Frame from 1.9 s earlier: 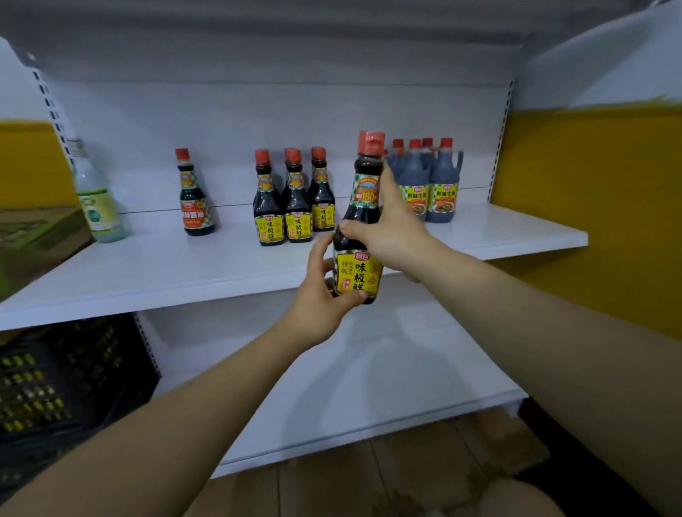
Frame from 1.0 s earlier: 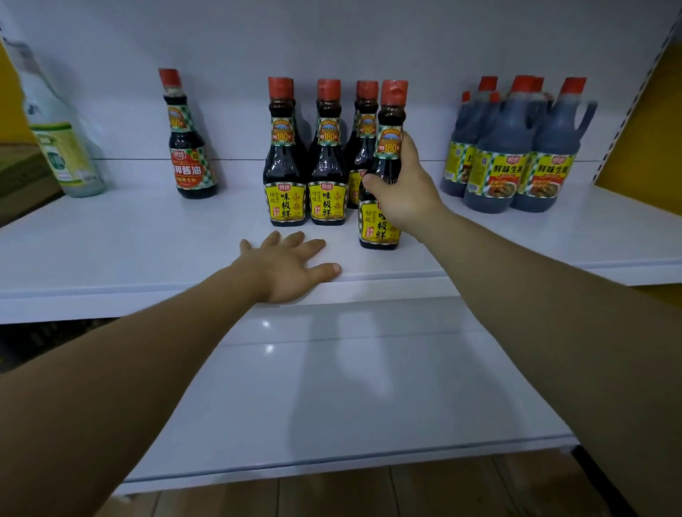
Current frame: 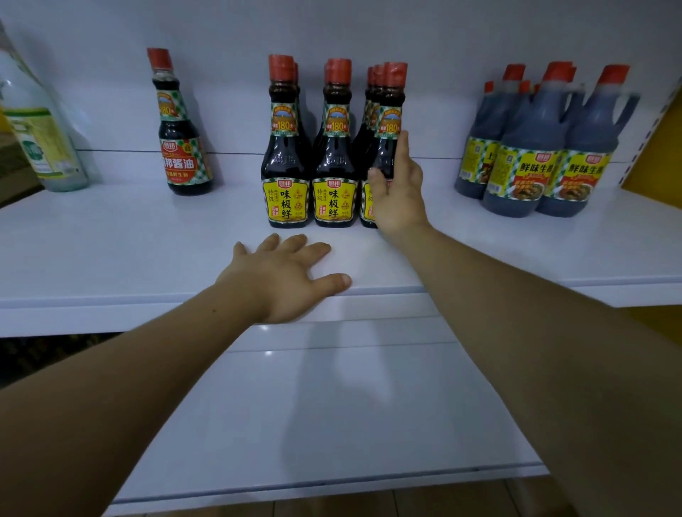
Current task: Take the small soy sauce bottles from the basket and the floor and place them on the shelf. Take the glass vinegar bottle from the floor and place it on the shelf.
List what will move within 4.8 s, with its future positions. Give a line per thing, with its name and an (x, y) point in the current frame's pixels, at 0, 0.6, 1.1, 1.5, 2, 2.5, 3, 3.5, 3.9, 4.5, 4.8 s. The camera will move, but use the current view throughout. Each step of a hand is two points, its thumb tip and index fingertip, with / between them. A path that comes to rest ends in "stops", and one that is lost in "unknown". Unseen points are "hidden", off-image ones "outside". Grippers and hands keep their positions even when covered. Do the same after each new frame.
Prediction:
left hand: (345, 274)/(328, 240) (345, 272)/(329, 239) (329, 300)/(302, 248) (9, 459)/(43, 286) unknown
right hand: (370, 165)/(406, 127) (341, 194)/(401, 134) (366, 162)/(423, 108) (71, 218)/(225, 100) unknown

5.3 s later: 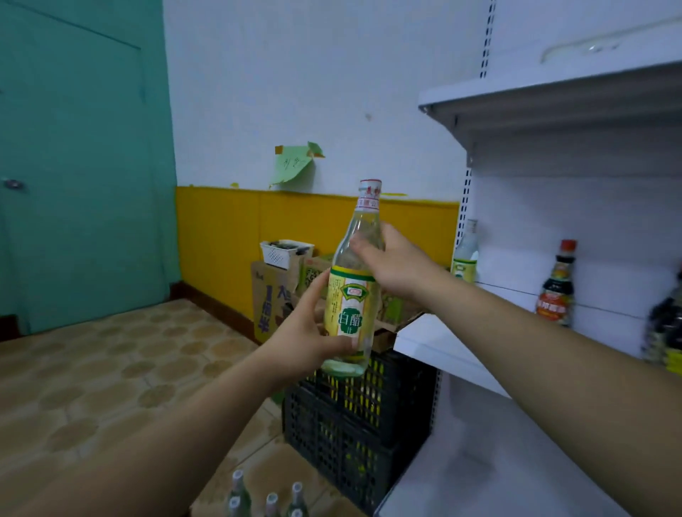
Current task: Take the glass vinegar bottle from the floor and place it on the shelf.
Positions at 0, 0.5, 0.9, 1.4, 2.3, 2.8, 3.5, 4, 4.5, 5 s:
clear glass vinegar bottle: (354, 286) (448, 291) (500, 297) (492, 275) (494, 265) stops
left hand: (358, 346)/(339, 270) (450, 341)/(437, 277) (468, 339)/(454, 316) (464, 343)/(456, 324) (464, 343)/(457, 322) (466, 341)/(458, 322) (424, 355)/(414, 325) (307, 472)/(295, 426) outside/(271, 513) outside
right hand: (346, 234)/(356, 226) (438, 286)/(456, 250) (486, 293)/(506, 264) (480, 278)/(508, 254) (477, 291)/(510, 273) (477, 298)/(501, 285) (439, 310)/(463, 297) (317, 403)/(334, 378) (294, 503)/(304, 487) (295, 512)/(298, 511)

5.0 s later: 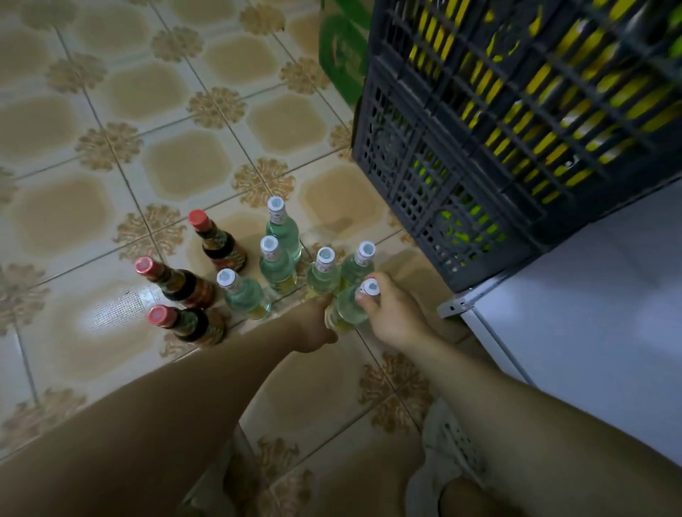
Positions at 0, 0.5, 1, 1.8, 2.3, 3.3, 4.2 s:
clear glass vinegar bottle: (352, 305) (655, 65) hidden hidden hidden hidden hidden
left hand: (338, 329)/(334, 285) (452, 425)/(530, 128) unknown

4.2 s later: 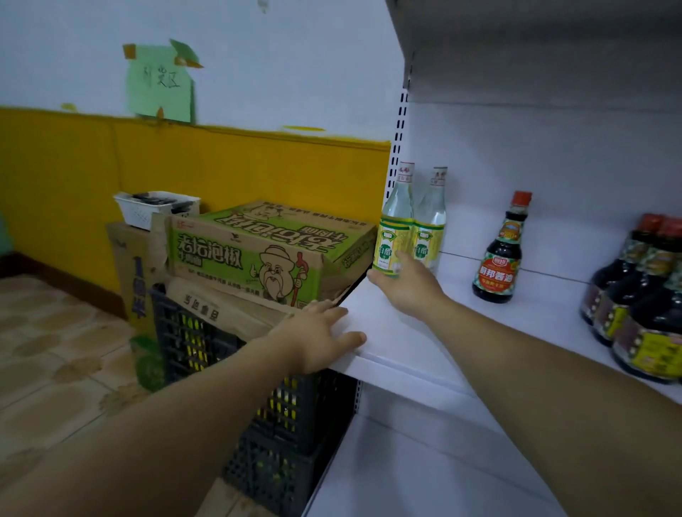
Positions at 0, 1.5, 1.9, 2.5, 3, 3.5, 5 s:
clear glass vinegar bottle: hidden outside outside outside hidden (479, 301) (430, 235)
left hand: (365, 333)/(350, 302) outside outside outside outside/(25, 343) (444, 429)/(423, 298) (404, 336)/(389, 308)
right hand: (367, 269)/(390, 254) outside outside outside/(4, 378) outside/(92, 236) (415, 339)/(449, 278) (415, 256)/(433, 238)

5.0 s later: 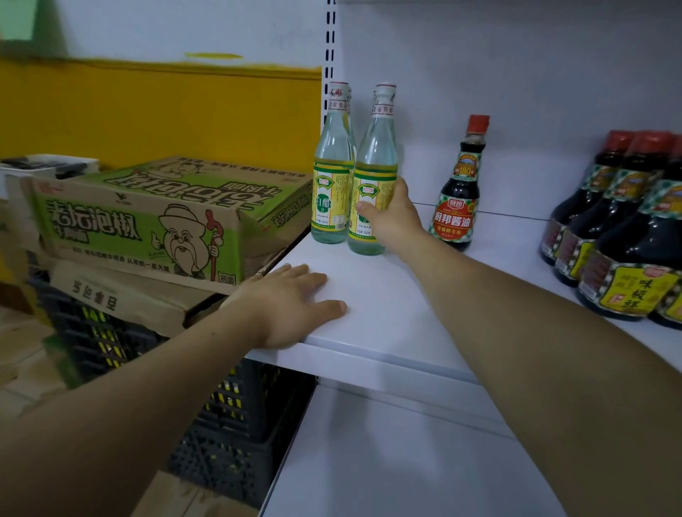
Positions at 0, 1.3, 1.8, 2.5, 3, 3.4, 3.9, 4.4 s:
clear glass vinegar bottle: (374, 176) (363, 155) stops
clear glass vinegar bottle: outside outside outside outside outside outside hidden (402, 122)
left hand: (345, 302)/(329, 269) (135, 492)/(127, 387) outside outside outside outside unknown
right hand: (359, 203)/(380, 181) (124, 316)/(184, 236) outside outside outside unknown

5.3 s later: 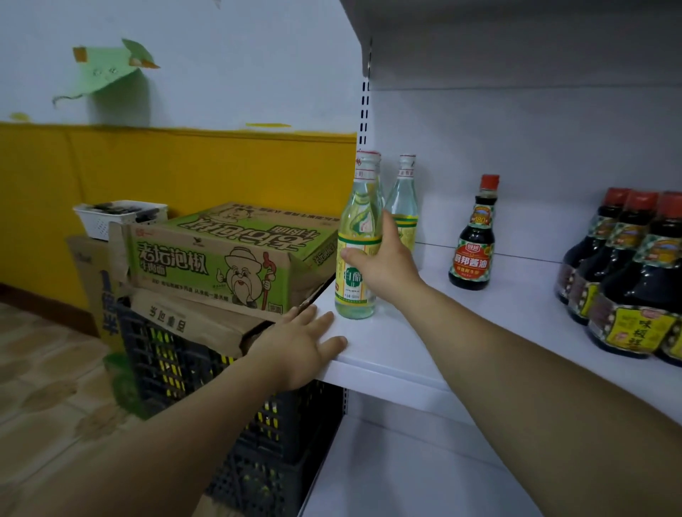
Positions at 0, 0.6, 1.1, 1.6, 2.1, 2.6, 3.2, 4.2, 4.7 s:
clear glass vinegar bottle: (359, 240) (357, 227) stops
left hand: (346, 338)/(336, 314) (344, 338)/(333, 307) (344, 336)/(332, 305) (265, 392)/(249, 330) outside outside outside unknown
right hand: (341, 248)/(375, 209) (341, 234)/(378, 200) (340, 234)/(380, 200) (274, 288)/(316, 243) outside outside outside outside unknown

